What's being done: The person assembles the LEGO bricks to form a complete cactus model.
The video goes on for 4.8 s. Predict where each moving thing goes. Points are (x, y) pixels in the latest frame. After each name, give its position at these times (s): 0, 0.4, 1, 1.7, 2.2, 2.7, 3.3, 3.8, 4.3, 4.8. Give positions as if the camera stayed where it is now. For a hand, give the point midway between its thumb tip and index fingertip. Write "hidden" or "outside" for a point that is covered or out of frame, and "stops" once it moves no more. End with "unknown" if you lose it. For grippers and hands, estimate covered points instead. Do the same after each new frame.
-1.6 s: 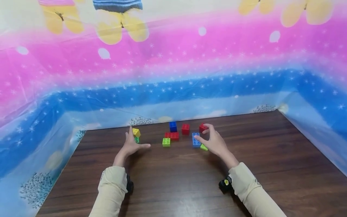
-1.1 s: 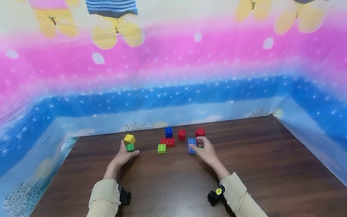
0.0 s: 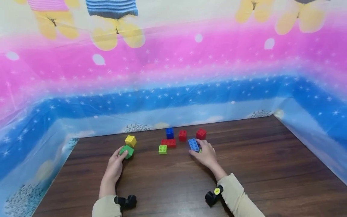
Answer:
green square brick: (127, 152) (130, 153) (154, 151) (175, 148) (178, 149) (179, 151) (178, 152) (178, 152) (178, 154) hidden
light blue long brick: (194, 145) (194, 145) (194, 144) (196, 137) (192, 139) (187, 140) (184, 145) (183, 146) stops
left hand: (125, 146) (128, 147) (154, 146) (175, 146) (177, 147) stops
right hand: (189, 142) (188, 141) (189, 141) (191, 135) (185, 135) (180, 136) (177, 141) (175, 143) stops

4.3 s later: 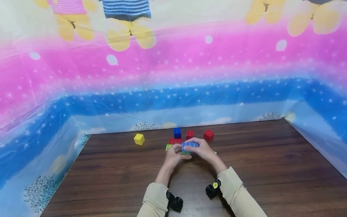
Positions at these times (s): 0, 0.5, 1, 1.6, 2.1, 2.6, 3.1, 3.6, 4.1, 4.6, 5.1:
right hand: (181, 143) (181, 145) (181, 145) (181, 145) (181, 144) (181, 145) (181, 145) (182, 144) (185, 140) (192, 134) (193, 133)

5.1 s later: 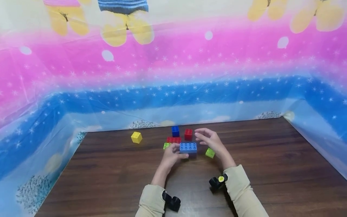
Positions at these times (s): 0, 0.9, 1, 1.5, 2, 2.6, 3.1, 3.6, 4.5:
light blue long brick: (188, 148) (182, 154) stops
lime square brick: (166, 146) (166, 146) (166, 146) (166, 146) (166, 146) (166, 146) (166, 146) (168, 147) (176, 140)
left hand: (182, 148) (176, 155) stops
right hand: (192, 131) (177, 138) (176, 139) (171, 142) (167, 142) (165, 143) (165, 143) (165, 143) (172, 136)

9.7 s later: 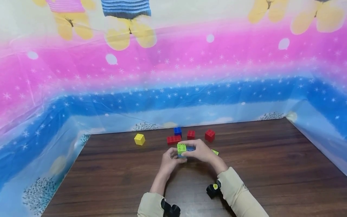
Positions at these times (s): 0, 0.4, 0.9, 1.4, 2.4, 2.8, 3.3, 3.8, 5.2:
right hand: (177, 146) (177, 146) (177, 146) (177, 147) (177, 146) (176, 146) (177, 145) (186, 136) (189, 130)

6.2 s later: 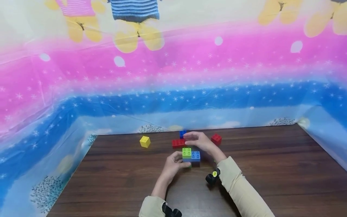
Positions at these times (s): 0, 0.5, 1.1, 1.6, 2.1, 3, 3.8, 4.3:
red long brick: (179, 143) (179, 143) (179, 143) (179, 144) (179, 142) (183, 137) (182, 145) (182, 148)

